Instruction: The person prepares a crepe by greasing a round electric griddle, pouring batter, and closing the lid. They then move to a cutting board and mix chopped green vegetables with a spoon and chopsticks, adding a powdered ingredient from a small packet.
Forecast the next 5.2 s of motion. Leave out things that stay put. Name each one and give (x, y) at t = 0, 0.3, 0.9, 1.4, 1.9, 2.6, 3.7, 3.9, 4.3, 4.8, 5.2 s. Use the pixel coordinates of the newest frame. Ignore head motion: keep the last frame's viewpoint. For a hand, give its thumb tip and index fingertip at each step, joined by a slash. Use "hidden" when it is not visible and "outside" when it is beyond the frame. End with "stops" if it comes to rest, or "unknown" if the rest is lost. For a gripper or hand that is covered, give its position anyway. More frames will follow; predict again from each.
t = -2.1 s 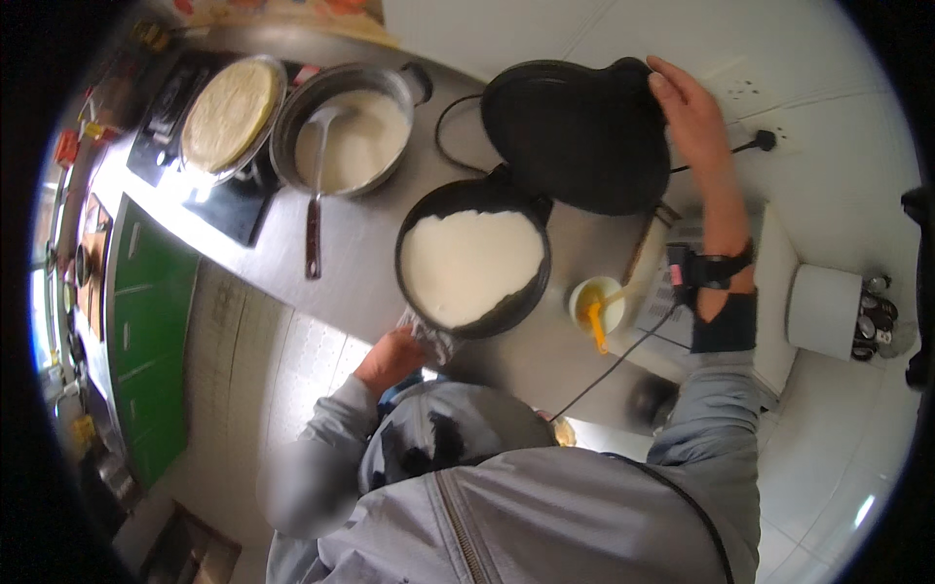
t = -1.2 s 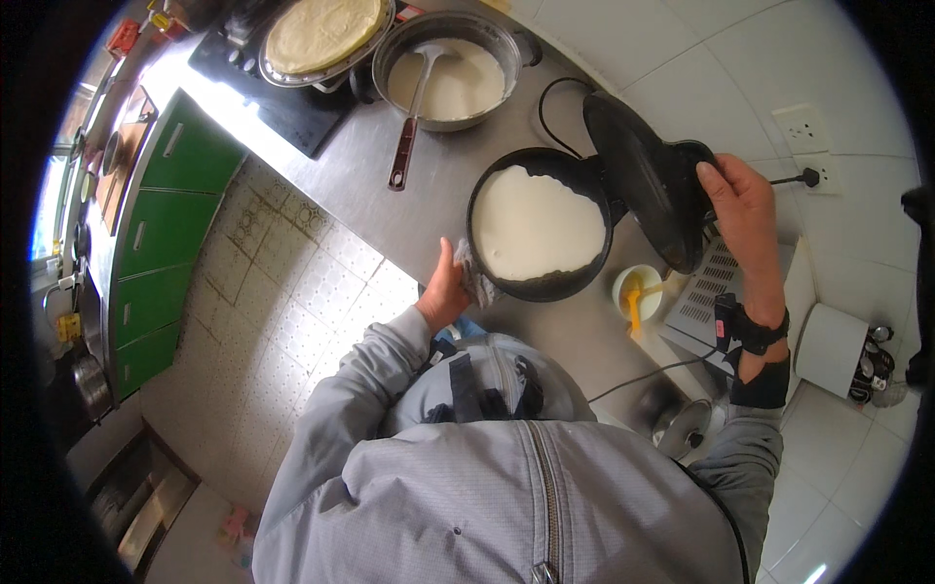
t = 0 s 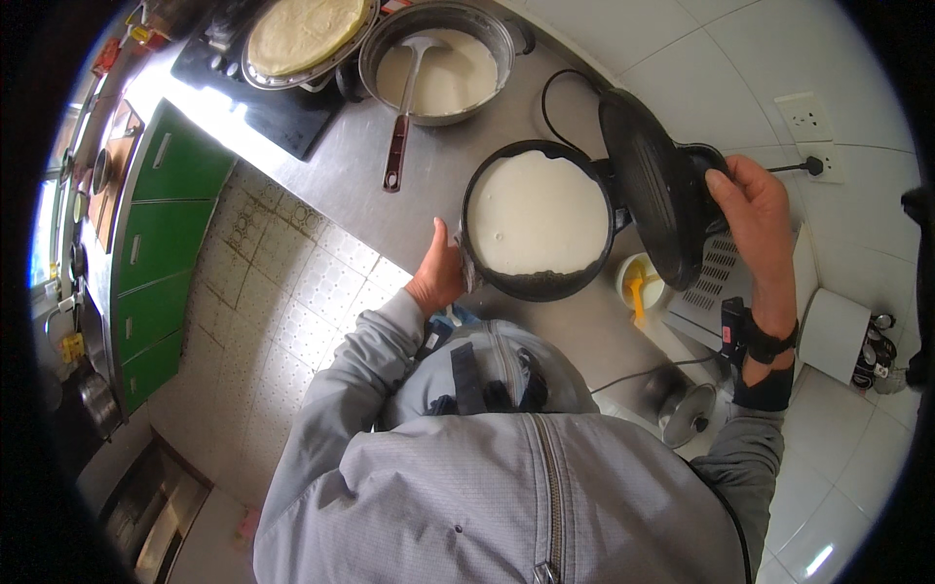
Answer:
right hand: (709, 171)/(705, 181) (713, 178)/(709, 187) (716, 186)/(712, 193) (721, 193)/(719, 204) (721, 195)/(720, 207) (728, 207)/(723, 210) (720, 240)/(722, 239) (716, 241)/(718, 240) (712, 237)/(714, 235) (706, 224)/(707, 227) (704, 225)/(705, 228)

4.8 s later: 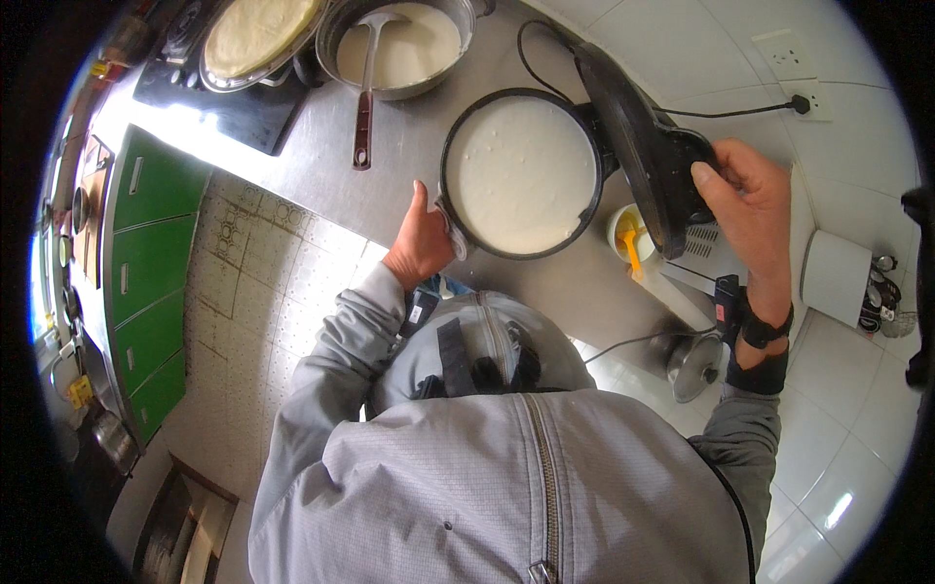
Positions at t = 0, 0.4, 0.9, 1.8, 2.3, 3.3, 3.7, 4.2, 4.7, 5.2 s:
round black electric griddle: (522, 174) (519, 174) (522, 176) (519, 181) (520, 189) (529, 190) (532, 190) stops
left hand: (419, 183)/(481, 201) (422, 184)/(482, 205) (423, 187)/(475, 204) (416, 186)/(479, 216) (418, 184)/(478, 213) (428, 182)/(487, 210) (432, 182)/(491, 210) (433, 184)/(490, 212) (434, 182)/(490, 212) (444, 191)/(491, 212)
right hand: (696, 164)/(698, 167) (694, 165)/(696, 169) (691, 165)/(691, 165) (684, 152)/(684, 153) (678, 138)/(679, 147) (689, 135)/(690, 150) (693, 138)/(692, 149) (695, 142)/(694, 152) (699, 144)/(697, 153) (704, 147)/(702, 157)

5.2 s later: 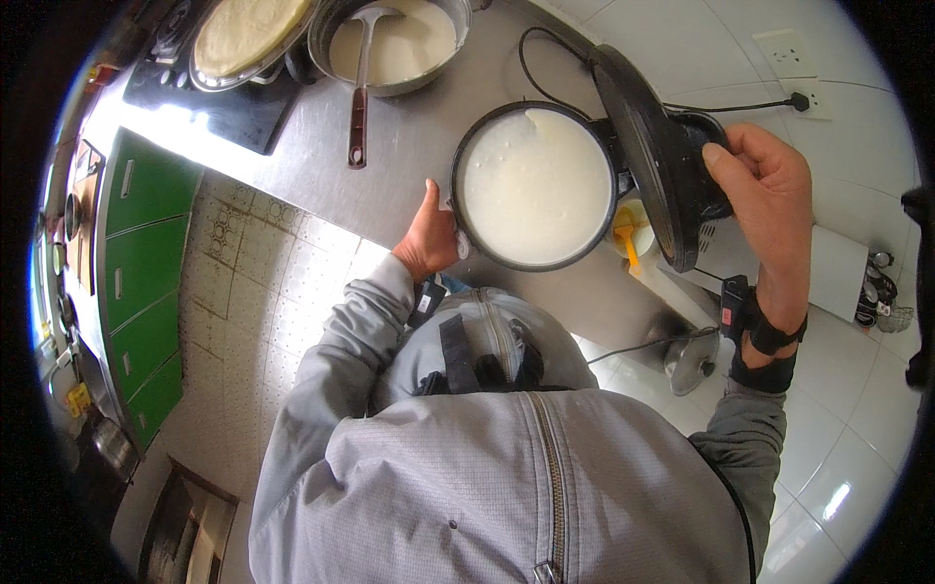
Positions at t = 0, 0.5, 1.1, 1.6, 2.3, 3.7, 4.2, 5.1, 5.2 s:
round black electric griddle: (535, 185) (537, 183) (541, 186) (540, 189) (536, 194) (536, 205) (538, 204) (533, 197) (533, 197)
left hand: (439, 187)/(487, 208) (443, 190)/(486, 194) (446, 177)/(506, 205) (437, 179)/(497, 209) (435, 178)/(492, 218) (439, 179)/(490, 213) (435, 174)/(490, 209) (429, 165)/(493, 205) (430, 165)/(493, 204)

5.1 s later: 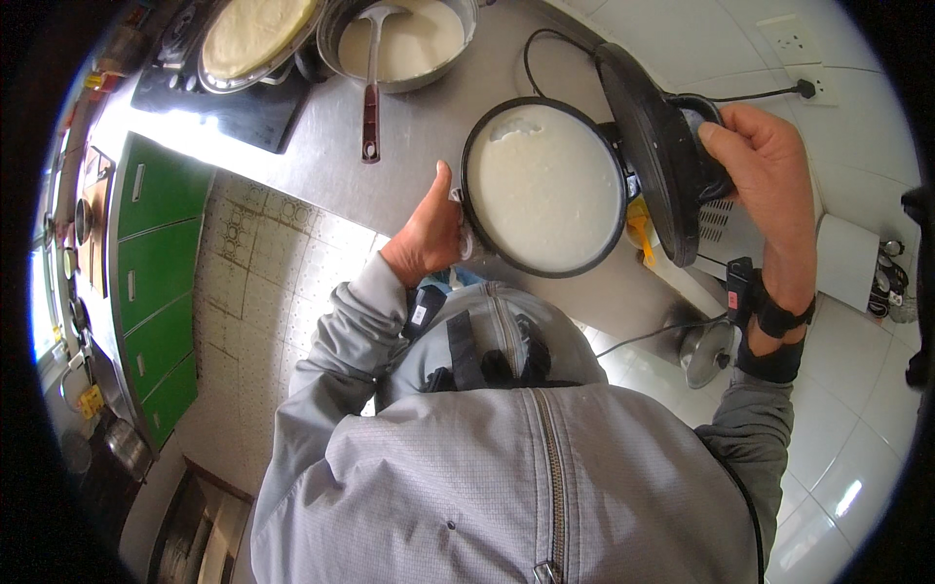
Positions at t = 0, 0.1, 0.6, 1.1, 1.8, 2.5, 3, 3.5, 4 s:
round black electric griddle: (545, 187) (545, 187) (547, 187) (547, 191) (532, 150) (561, 103) (570, 91) (579, 88) (594, 85)
gray striped cloth: (466, 238) (465, 238) (467, 238) (468, 238) (460, 220) (478, 179) (485, 169) (492, 162) (501, 153)
left hand: (441, 158)/(506, 198) (442, 158)/(506, 196) (447, 156)/(508, 185) (446, 160)/(508, 188) (418, 146)/(491, 163) (422, 105)/(499, 112) (424, 90)/(506, 99) (431, 81)/(511, 91) (440, 72)/(518, 82)
right hand: (702, 124)/(698, 145) (702, 121)/(700, 143) (708, 117)/(707, 140) (708, 120)/(707, 141) (728, 134)/(727, 138) (795, 178)/(798, 164) (802, 177)/(803, 162) (808, 188)/(811, 169) (820, 206)/(825, 186)

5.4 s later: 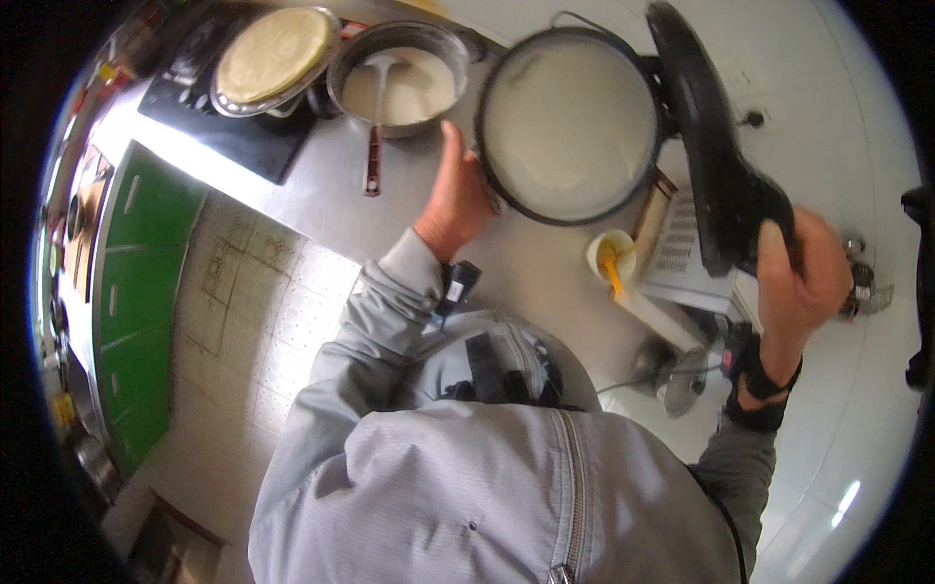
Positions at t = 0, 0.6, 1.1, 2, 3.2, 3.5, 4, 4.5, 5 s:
round black electric griddle: (570, 126) (574, 149) (568, 141) (576, 145) (545, 167) (548, 169) (527, 201) (521, 204) (514, 206)
gray striped cloth: (491, 199) (507, 226) (496, 221) (498, 226) (483, 253) (487, 255) (479, 270) (482, 273) (378, 281)
left hand: (446, 120)/(515, 136) (470, 152)/(539, 160) (453, 144)/(523, 152) (451, 142)/(525, 152) (433, 169)/(507, 176) (434, 170)/(508, 176) (440, 203)/(503, 210) (439, 217)/(496, 225) (370, 265)/(386, 263)
right hand: (762, 223)/(774, 206) (757, 276)/(766, 259) (754, 288)/(766, 269) (747, 299)/(762, 279) (698, 277)/(712, 264) (699, 278)/(712, 268) (611, 216)/(627, 213) (561, 207)/(587, 211) (493, 275)/(511, 275)

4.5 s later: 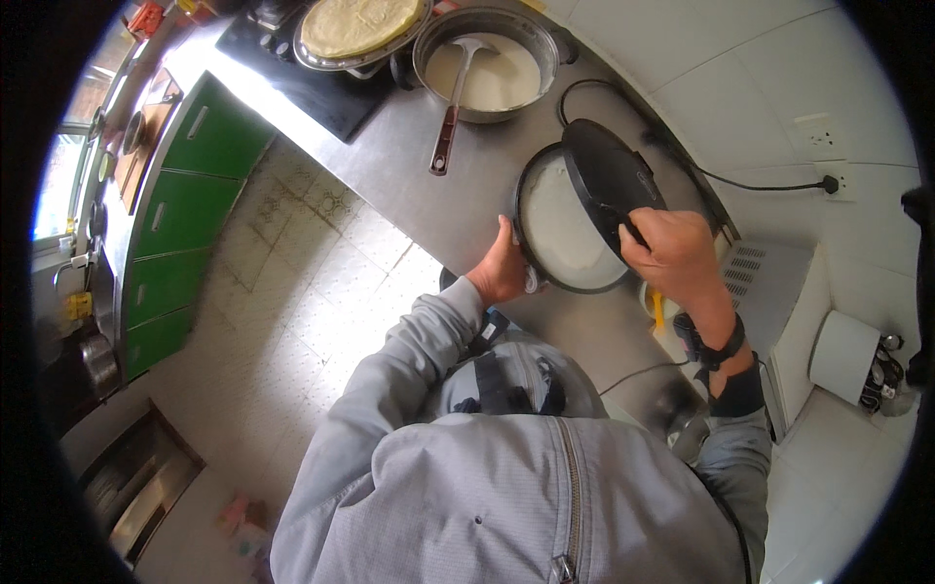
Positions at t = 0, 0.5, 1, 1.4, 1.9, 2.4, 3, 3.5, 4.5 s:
round black electric griddle: (584, 216) (577, 217) (538, 204) (538, 204) (538, 204) hidden hidden hidden hidden
gray striped cloth: (530, 276) (426, 258) (411, 164) (411, 164) (411, 164) hidden hidden hidden hidden
left hand: (500, 210)/(555, 231) (421, 241)/(438, 243) (369, 193)/(381, 196) (266, 329)/(274, 330) (266, 363)/(278, 363) (186, 289)/(196, 287) (132, 197)/(128, 194) (137, 187)/(134, 182) (126, 185)/(130, 186)
right hand: (623, 229)/(648, 240) (540, 280)/(558, 285) (472, 288)/(485, 292) (390, 240)/(405, 244) (251, 198)/(261, 193) (175, 165)/(183, 162) (145, 149)/(151, 148) (151, 106)/(158, 104) (159, 59)/(164, 57)

